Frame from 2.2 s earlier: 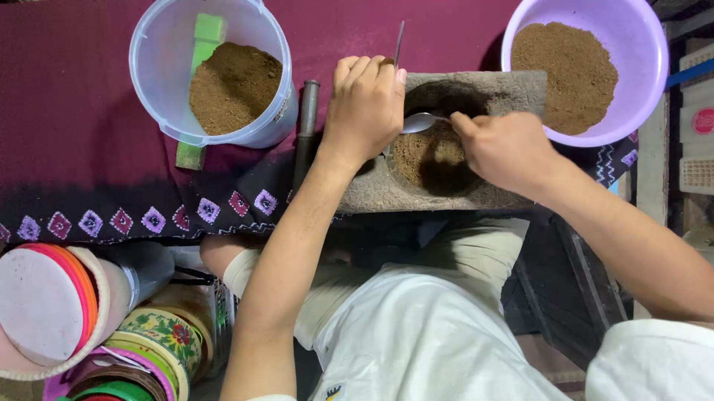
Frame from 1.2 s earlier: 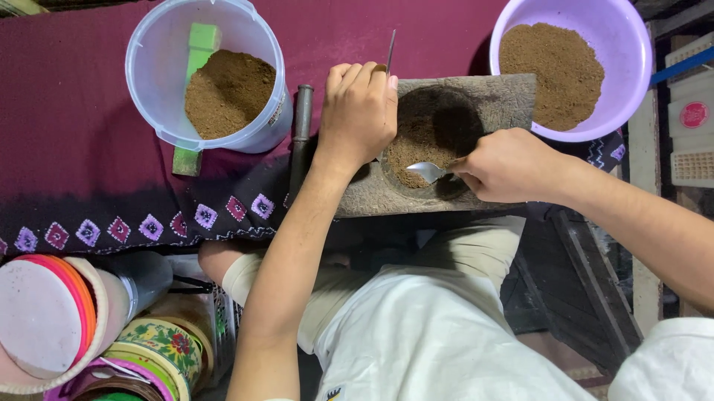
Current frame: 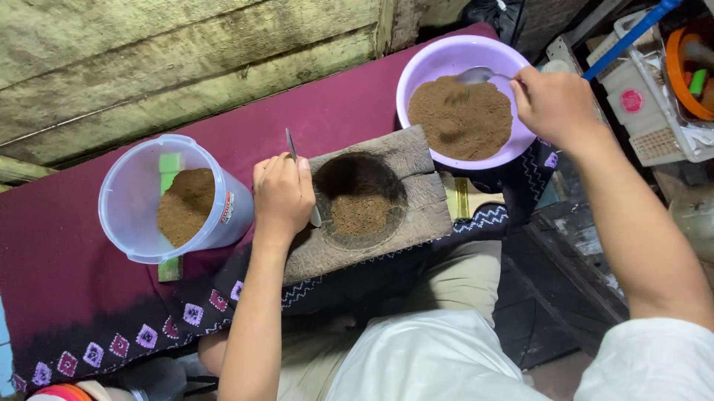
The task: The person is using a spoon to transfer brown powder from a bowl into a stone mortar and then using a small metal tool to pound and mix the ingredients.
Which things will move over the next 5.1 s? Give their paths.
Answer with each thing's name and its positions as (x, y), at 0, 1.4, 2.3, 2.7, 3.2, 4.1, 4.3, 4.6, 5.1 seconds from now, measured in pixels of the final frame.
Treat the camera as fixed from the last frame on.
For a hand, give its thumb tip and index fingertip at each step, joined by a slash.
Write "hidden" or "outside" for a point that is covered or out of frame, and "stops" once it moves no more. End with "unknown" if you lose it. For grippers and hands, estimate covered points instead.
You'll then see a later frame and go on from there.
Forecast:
metal spoon: (499, 76) (368, 174) (391, 207) (379, 220) (399, 179) (380, 178) (376, 178) (389, 219) (368, 245)
left hand: (303, 162)/(300, 180) (297, 171)/(303, 178) (297, 173)/(302, 179) (297, 172)/(302, 179) (303, 170)/(302, 176) (301, 171)/(303, 176) (302, 172)/(302, 179) (300, 174)/(303, 182) (299, 177)/(304, 185)
right hand: (515, 84)/(522, 87) (399, 178)/(376, 170) (411, 207)/(412, 202) (390, 219)/(390, 216) (414, 170)/(406, 169) (445, 169)/(424, 157) (402, 190)/(384, 184) (416, 236)/(398, 229) (365, 243)/(365, 245)

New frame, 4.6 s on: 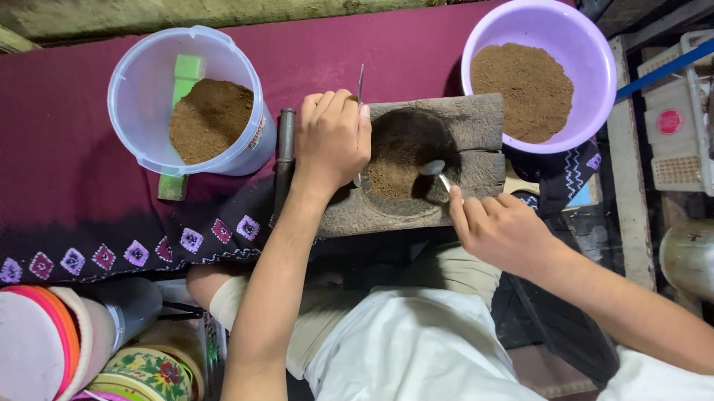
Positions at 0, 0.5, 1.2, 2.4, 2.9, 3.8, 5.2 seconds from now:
metal spoon: (445, 183) (422, 205) (406, 152) (387, 172) (397, 159) (424, 183) (416, 164)
right hand: (470, 206)/(452, 195) (417, 202)/(420, 205) (404, 153)/(397, 143) (385, 209)/(385, 179) (413, 187)/(399, 162) (478, 201)/(428, 186) (451, 177)/(422, 161)

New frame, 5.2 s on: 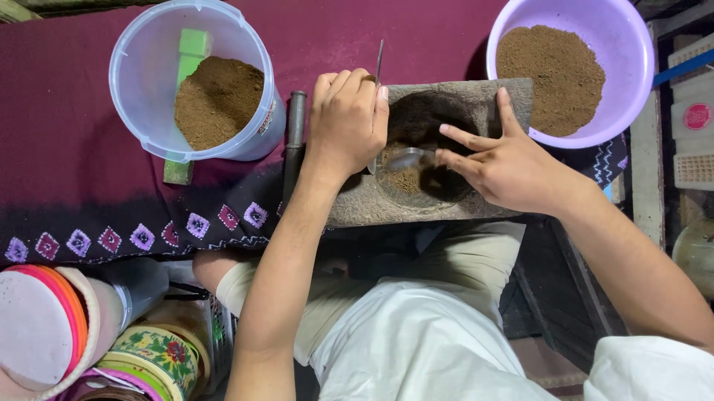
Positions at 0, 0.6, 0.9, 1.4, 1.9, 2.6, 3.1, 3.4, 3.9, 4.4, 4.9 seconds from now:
metal spoon: (435, 157) (442, 162) (450, 142) (458, 143) (462, 144) (430, 159) (434, 159) (463, 133) (448, 148) (452, 187) (469, 181)
right hand: (472, 172)/(442, 154) (487, 174)/(452, 161) (480, 169)/(462, 151) (480, 179)/(465, 157) (486, 178)/(471, 162) (472, 186)/(440, 164) (485, 174)/(444, 158) (507, 168)/(475, 139) (452, 162)/(450, 164) (447, 204)/(449, 203) (473, 189)/(474, 189)

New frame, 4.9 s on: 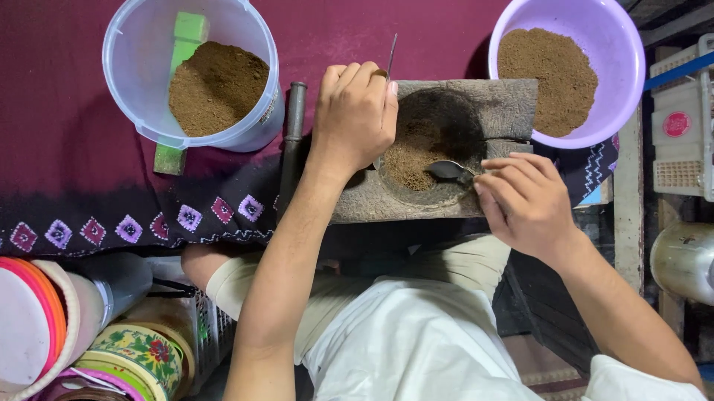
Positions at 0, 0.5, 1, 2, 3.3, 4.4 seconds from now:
metal spoon: (474, 175) (462, 176) (452, 182) (493, 167) (571, 94) (434, 123)
left hand: (392, 85)/(382, 103) (392, 84)/(382, 102) (394, 83)/(381, 103) (399, 73)/(391, 84) (404, 75)/(390, 93) (395, 78)/(382, 91)
right hand: (479, 183)/(480, 183) (464, 178)/(465, 181) (455, 186)/(455, 189) (496, 168)/(486, 177) (566, 101)/(561, 95) (432, 153)/(431, 132)

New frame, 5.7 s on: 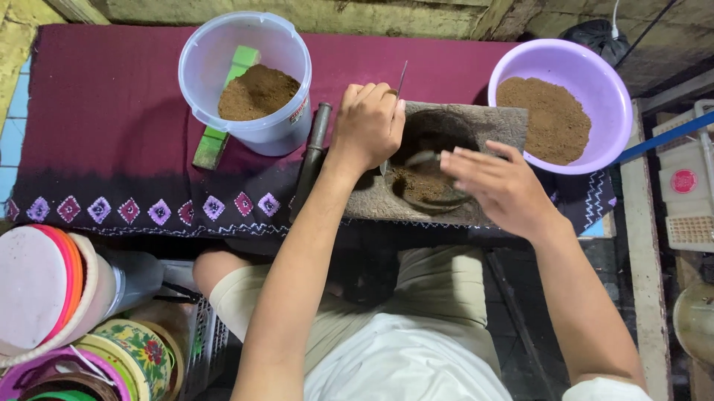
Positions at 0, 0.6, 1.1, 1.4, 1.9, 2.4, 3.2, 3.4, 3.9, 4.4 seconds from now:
metal spoon: (440, 158) (442, 177) (443, 177) (462, 153) (470, 175) (447, 194) (445, 174) (528, 142) (632, 106) (461, 136)
left hand: (404, 105)/(392, 115) (400, 100)/(391, 116) (401, 99)/(390, 114) (402, 97)/(391, 112) (401, 100)/(391, 114) (401, 100)/(391, 113) (405, 100)/(391, 113) (405, 96)/(390, 112) (404, 90)/(389, 111) (403, 97)/(388, 109)
right hand: (460, 185)/(439, 167) (468, 193)/(448, 179) (472, 192)/(448, 180) (479, 170)/(468, 161) (482, 182)/(474, 185) (454, 198)/(452, 202) (452, 177)/(442, 189) (544, 146)/(520, 153) (619, 122)/(622, 110) (466, 159)/(462, 143)

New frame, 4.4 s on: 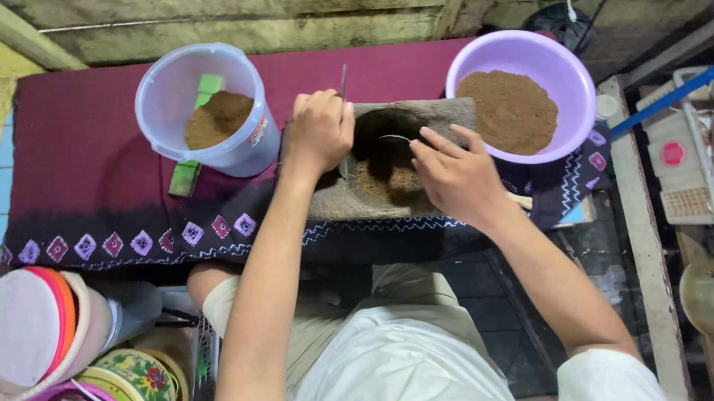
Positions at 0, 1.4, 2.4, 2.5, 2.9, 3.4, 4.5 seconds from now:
metal spoon: (409, 140) (418, 164) (414, 175) (407, 162) (419, 169) (429, 169) (382, 190)
right hand: (418, 162)/(411, 147) (430, 189)/(418, 174) (426, 200)/(416, 184) (416, 186)/(405, 170) (435, 197)/(420, 177) (437, 176)/(428, 175) (379, 199)/(371, 194)

